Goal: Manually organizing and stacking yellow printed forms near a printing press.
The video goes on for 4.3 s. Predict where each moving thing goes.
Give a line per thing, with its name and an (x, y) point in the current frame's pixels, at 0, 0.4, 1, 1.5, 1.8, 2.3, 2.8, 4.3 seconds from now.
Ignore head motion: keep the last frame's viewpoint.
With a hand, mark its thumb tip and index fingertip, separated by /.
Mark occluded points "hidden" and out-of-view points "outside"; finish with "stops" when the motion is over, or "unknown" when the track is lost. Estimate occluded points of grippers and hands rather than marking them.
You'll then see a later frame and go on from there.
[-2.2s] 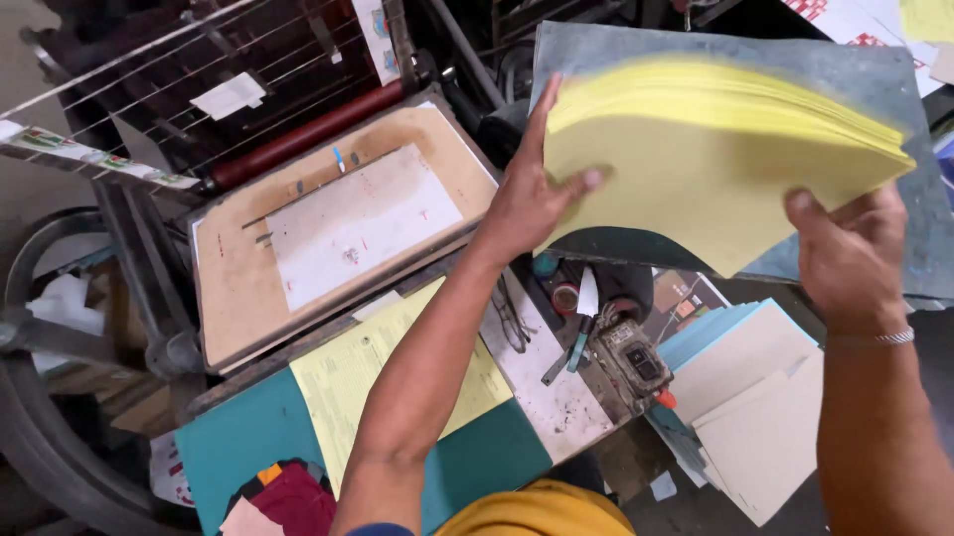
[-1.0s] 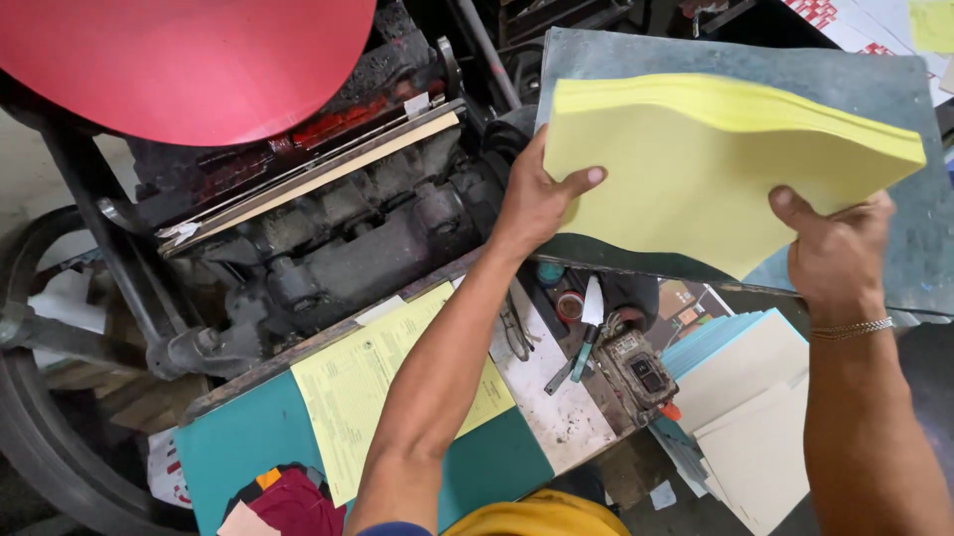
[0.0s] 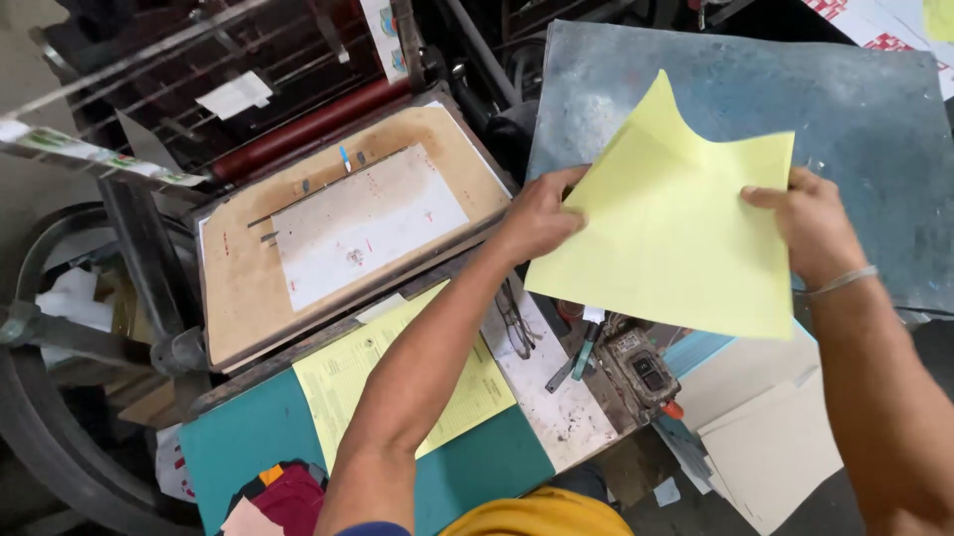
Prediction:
stack of yellow forms: (678, 231) (661, 247) (718, 150) (732, 144) (726, 161) (735, 165) (644, 194) (631, 247)
left hand: (578, 215)/(590, 176) (588, 208)/(581, 195) (589, 159)/(579, 112) (602, 182)/(591, 133) (599, 178)/(583, 128) (594, 203)/(572, 147) (569, 209)/(580, 182) (554, 219)/(567, 187)
right hand: (736, 225)/(732, 206) (742, 216)/(738, 225) (829, 190)/(826, 179) (782, 189)/(800, 164) (787, 197)/(814, 168) (776, 210)/(786, 175) (709, 201)/(714, 154) (679, 167)/(698, 130)

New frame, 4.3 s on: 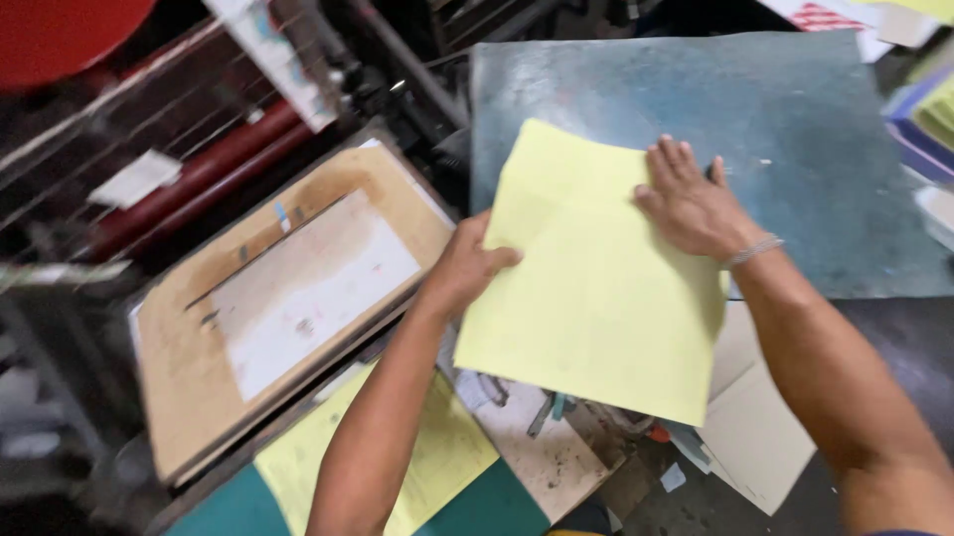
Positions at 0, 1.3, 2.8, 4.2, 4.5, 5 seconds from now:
stack of yellow forms: (599, 275) (638, 288) (638, 285) (626, 255) (679, 159) (652, 196)
left hand: (517, 259)/(527, 223) (549, 258)/(543, 211) (595, 199)/(551, 153) (538, 228)/(534, 214) (503, 194)/(507, 163) (536, 223)/(510, 162)
right hand: (640, 189)/(655, 146) (711, 255)/(704, 234) (727, 248)/(723, 230) (695, 220)/(716, 225) (792, 178)/(791, 164) (738, 217)/(759, 174)

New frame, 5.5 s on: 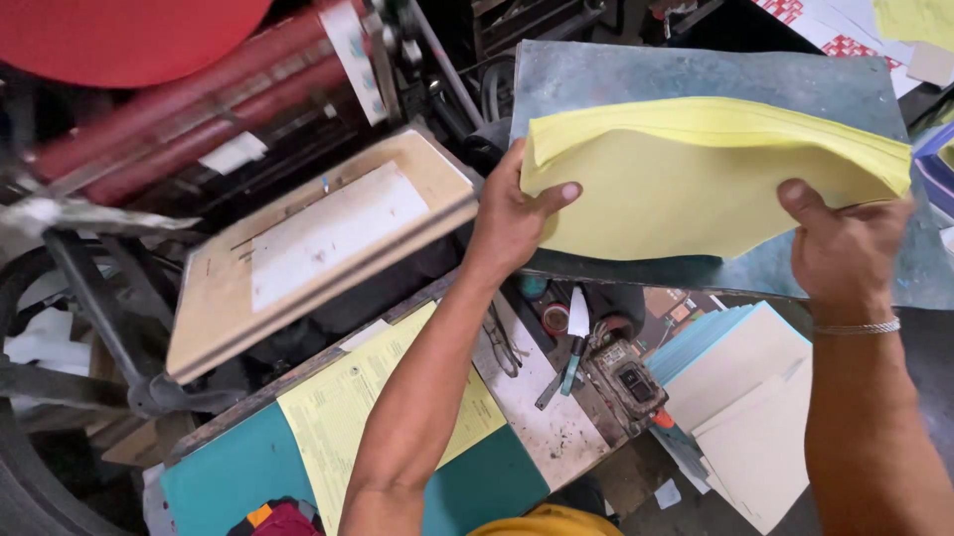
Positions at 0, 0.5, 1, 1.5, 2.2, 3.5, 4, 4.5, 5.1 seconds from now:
stack of yellow forms: (704, 176) (688, 182) (704, 206) (700, 195) (654, 242) (689, 153) (690, 169) (626, 203) (647, 187)
left hand: (580, 189)/(562, 139) (580, 191)/(562, 141) (537, 217)/(536, 187) (521, 188)/(542, 161) (556, 222)/(560, 200) (578, 182)/(561, 135) (567, 212)/(550, 159) (541, 221)/(544, 210) (398, 377)/(362, 341)
right hand: (780, 187)/(818, 150) (752, 202)/(765, 170) (781, 248)/(789, 229) (876, 191)/(821, 179) (741, 209)/(734, 199) (759, 176)/(781, 138) (752, 194)/(763, 162) (685, 208)/(719, 165) (732, 258)/(734, 246)

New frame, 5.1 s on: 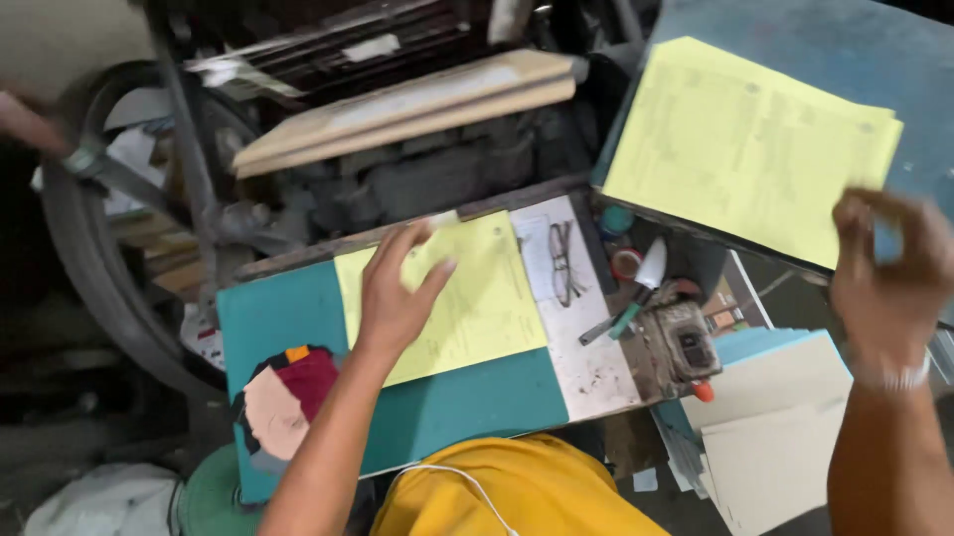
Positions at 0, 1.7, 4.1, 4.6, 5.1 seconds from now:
left hand: (455, 265)/(428, 221) (441, 395)/(375, 364) (414, 402)/(331, 368) (457, 379)/(439, 349) (363, 279)/(342, 254)
right hand: (842, 225)/(850, 212) (576, 376)/(585, 365) unknown

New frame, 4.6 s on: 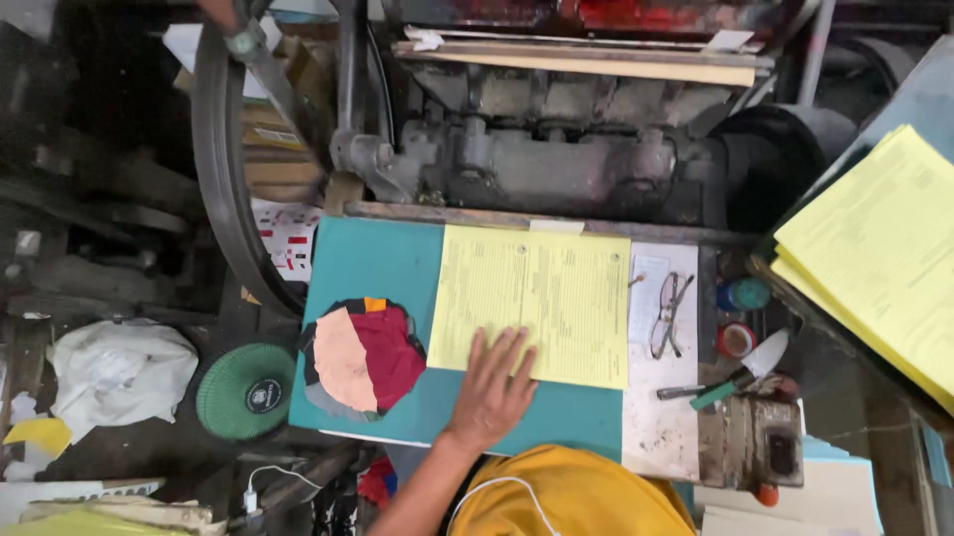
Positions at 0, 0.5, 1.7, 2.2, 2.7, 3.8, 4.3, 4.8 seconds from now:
press lever with orange handle: (227, 18) (227, 18) (191, 246) (160, 265) stops
yellow printed form: hidden (811, 243) hidden hidden (572, 113) (539, 307) stops
yellow printed form: hidden hidden hidden hidden (793, 230) hidden hidden (579, 117)
left hand: (533, 380)/(530, 346) (488, 250)/(482, 219) (239, 259)/(164, 247) (376, 290)/(327, 260) (566, 197)/(538, 138) (492, 389)/(447, 309) (496, 373)/(451, 296) (565, 208)/(540, 148)

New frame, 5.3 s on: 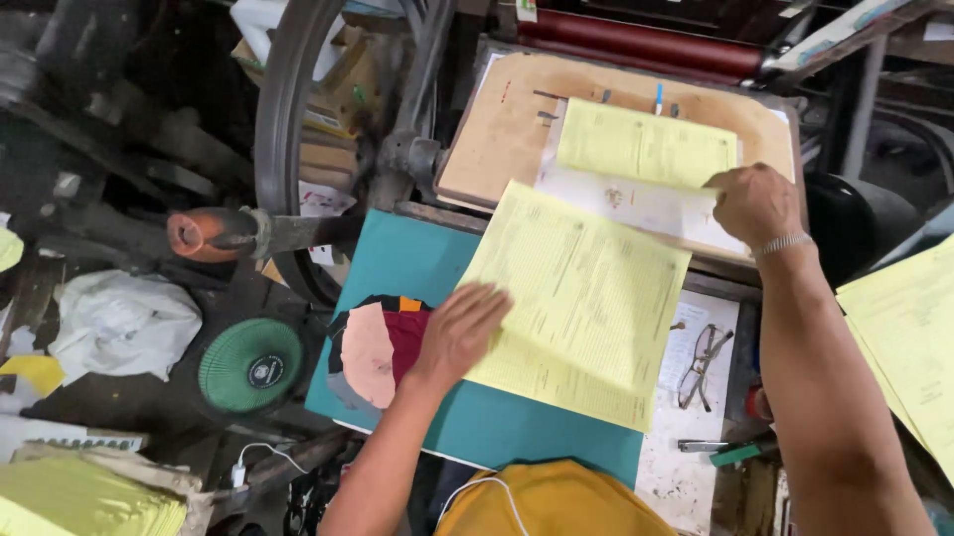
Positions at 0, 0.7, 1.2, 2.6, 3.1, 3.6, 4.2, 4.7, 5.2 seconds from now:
yellow printed form: (574, 302) (584, 333) (584, 333) hidden hidden hidden hidden hidden hidden
yellow printed form: (647, 147) hidden hidden (609, 330) (609, 330) (609, 330) hidden hidden hidden
yellow printed form: hidden hidden outside hidden hidden (685, 159) (589, 310) (593, 335) (593, 335)
yellow printed form: hidden hidden hidden hidden hidden (865, 319) (656, 144) (661, 143) (667, 142)
left hand: (496, 316)/(509, 299) (515, 396)/(491, 325) (527, 384)/(502, 305) (522, 397)/(500, 320) (534, 382)/(508, 293) (639, 245)/(629, 181) (497, 332)/(512, 310) (523, 410)/(501, 327) (525, 390)/(504, 315)
right hand: (727, 196)/(709, 188) (894, 445)/outside (946, 485)/outside (799, 357)/(815, 319) unknown

